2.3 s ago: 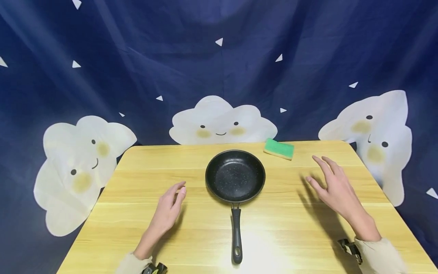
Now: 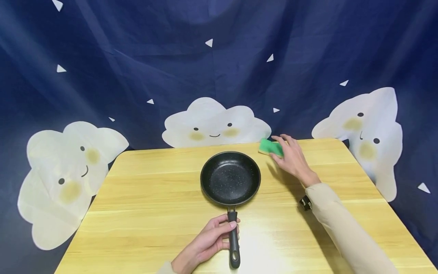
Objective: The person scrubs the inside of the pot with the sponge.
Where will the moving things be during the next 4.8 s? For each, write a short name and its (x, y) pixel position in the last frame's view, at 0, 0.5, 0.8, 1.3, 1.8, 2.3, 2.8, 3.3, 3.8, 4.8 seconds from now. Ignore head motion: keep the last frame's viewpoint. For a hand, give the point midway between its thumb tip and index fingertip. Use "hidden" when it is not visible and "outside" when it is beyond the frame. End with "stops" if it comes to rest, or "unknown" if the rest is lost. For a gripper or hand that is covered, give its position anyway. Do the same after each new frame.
green and yellow sponge: (272, 148) (271, 148) (271, 148) (270, 148) (271, 148) (271, 147) (269, 150) (259, 154) (245, 167) (240, 183)
right hand: (272, 145) (267, 146) (266, 146) (266, 148) (267, 147) (270, 145) (266, 149) (255, 154) (241, 168) (238, 186)

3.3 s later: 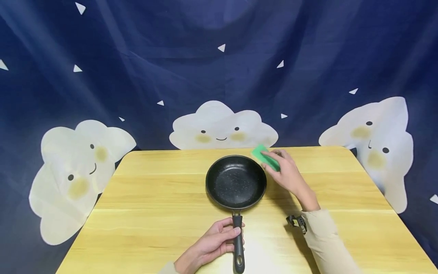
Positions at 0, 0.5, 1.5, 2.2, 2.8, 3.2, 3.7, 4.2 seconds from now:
green and yellow sponge: (266, 158) (252, 171) (246, 186) (244, 191) (240, 196) (237, 197) (236, 198) (231, 198)
right hand: (262, 158) (248, 171) (244, 189) (243, 193) (241, 198) (238, 201) (237, 201) (232, 200)

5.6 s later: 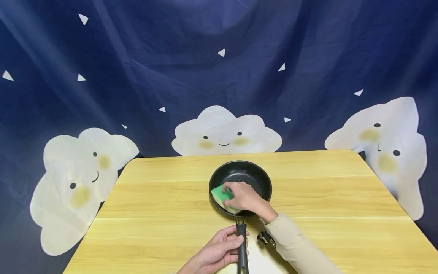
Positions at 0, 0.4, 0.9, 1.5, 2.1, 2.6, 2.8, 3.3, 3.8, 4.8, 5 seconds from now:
green and yellow sponge: (225, 198) (224, 196) (222, 191) (223, 186) (225, 182) (227, 179) (228, 178) (233, 176) (238, 174) (246, 176) (247, 178)
right hand: (221, 199) (219, 195) (218, 189) (219, 184) (222, 182) (225, 180) (227, 179) (232, 176) (236, 176) (244, 180) (246, 182)

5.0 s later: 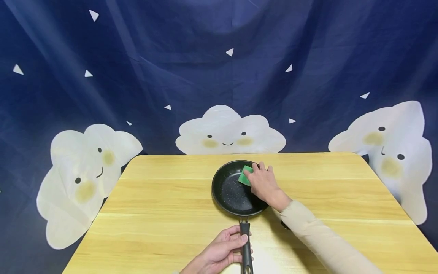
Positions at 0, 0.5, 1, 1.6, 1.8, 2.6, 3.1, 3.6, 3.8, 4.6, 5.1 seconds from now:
green and yellow sponge: (250, 178) (252, 182) (252, 185) (252, 187) (252, 189) (250, 196) (246, 198) (242, 200) (241, 202) (233, 203) (231, 201)
right hand: (249, 182) (249, 184) (251, 187) (252, 191) (252, 192) (252, 199) (247, 202) (244, 204) (242, 206) (234, 206) (230, 204)

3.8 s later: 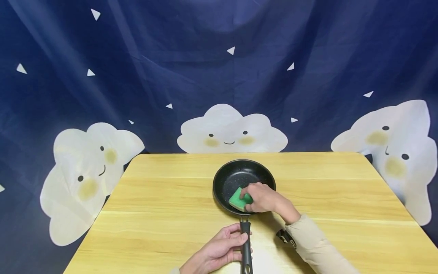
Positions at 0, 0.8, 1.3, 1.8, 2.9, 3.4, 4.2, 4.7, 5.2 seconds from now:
green and yellow sponge: (242, 201) (234, 202) (232, 200) (230, 199) (227, 195) (227, 191) (228, 183) (230, 179) (235, 176)
right hand: (243, 205) (234, 205) (231, 203) (229, 202) (222, 193) (222, 188) (226, 183) (228, 180) (233, 176)

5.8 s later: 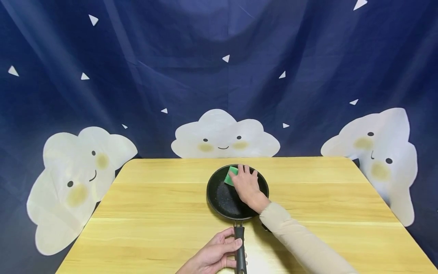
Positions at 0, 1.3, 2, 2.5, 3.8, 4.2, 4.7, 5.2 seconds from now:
green and yellow sponge: (235, 179) (242, 183) (243, 187) (242, 190) (239, 200) (236, 202) (234, 203) (229, 205)
right hand: (234, 179) (239, 184) (241, 189) (243, 194) (240, 204) (237, 205) (233, 207) (226, 207)

